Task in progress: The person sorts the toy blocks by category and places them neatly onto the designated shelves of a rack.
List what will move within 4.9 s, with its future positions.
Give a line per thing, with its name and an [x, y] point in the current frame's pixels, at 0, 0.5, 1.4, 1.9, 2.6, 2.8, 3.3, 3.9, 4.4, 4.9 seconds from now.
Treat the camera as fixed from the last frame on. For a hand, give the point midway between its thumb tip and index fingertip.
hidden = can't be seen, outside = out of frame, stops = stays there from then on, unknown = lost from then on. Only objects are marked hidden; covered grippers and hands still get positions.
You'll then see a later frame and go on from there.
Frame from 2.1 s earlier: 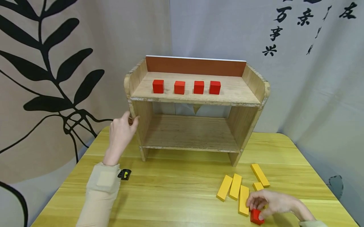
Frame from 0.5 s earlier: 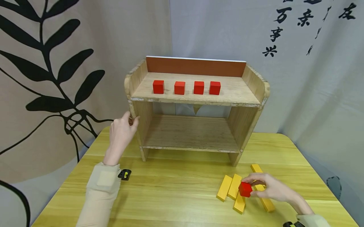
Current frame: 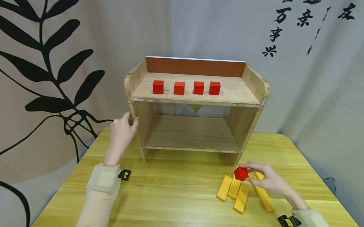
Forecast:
red cube block: [241, 173] [239, 155] [238, 123] [241, 108] [235, 93] [235, 94] [233, 92] stops
right hand: [238, 173] [239, 155] [238, 124] [241, 109] [234, 91] [235, 91] [230, 93] [228, 92] [233, 107] [221, 149]

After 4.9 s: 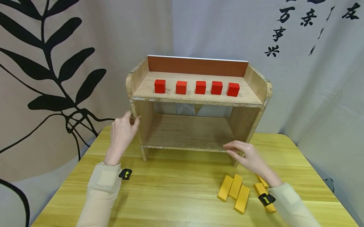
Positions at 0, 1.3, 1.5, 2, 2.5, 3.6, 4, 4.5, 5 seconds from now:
long yellow block: [225, 188] [220, 183] [218, 183] [208, 177] [198, 165] [176, 144] [173, 141] [169, 142] [170, 140]
right hand: [222, 149] [220, 181] [219, 180] [211, 175] [201, 166] [178, 149] [172, 147] [165, 154] [161, 153]

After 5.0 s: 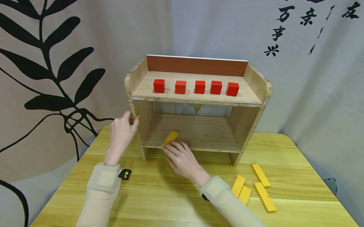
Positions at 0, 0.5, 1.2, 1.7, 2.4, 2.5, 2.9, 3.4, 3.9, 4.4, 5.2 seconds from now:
long yellow block: [169, 140] [166, 137] [162, 133] stops
long yellow block: [237, 185] [237, 185] [237, 185] [237, 185] [237, 185] [237, 185] [237, 185] [237, 187] [234, 183] [229, 181] [213, 168]
right hand: [161, 153] [159, 151] [156, 148] [157, 149] [186, 164] [193, 167] [219, 176] [231, 182] [232, 182] [229, 179] [214, 168]

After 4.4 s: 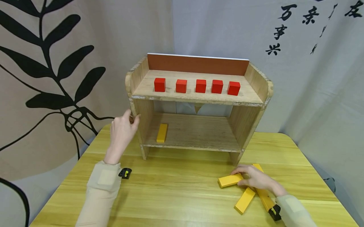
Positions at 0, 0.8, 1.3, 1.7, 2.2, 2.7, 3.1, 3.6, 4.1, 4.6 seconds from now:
long yellow block: [230, 180] [215, 167] [202, 156] [195, 149] [189, 146] [184, 142] [182, 142] [179, 141] [179, 141] [177, 136]
right hand: [229, 179] [214, 167] [202, 157] [194, 151] [189, 148] [184, 146] [180, 146] [177, 148] [177, 152] [173, 149]

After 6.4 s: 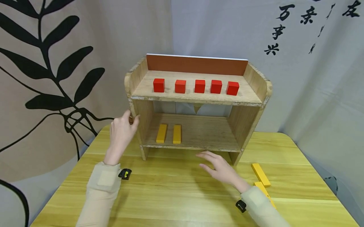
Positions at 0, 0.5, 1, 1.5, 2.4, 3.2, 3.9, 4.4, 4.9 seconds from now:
long yellow block: [248, 194] [248, 194] [248, 194] [243, 199] [236, 193] [228, 179] [218, 166] [213, 157] [208, 151]
right hand: [194, 160] [221, 174] [239, 191] [243, 195] [238, 192] [229, 180] [219, 169] [214, 160] [209, 155]

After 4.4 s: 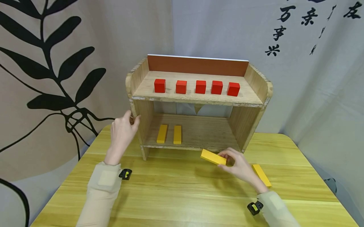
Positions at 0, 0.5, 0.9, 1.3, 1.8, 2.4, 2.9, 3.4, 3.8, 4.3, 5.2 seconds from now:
long yellow block: [213, 158] [209, 152] [203, 147] [199, 144] [195, 142] [194, 142] [192, 137] stops
right hand: [214, 161] [209, 155] [203, 151] [200, 149] [194, 146] [193, 150] [187, 147] [185, 148] [186, 148] [194, 152] [230, 160]

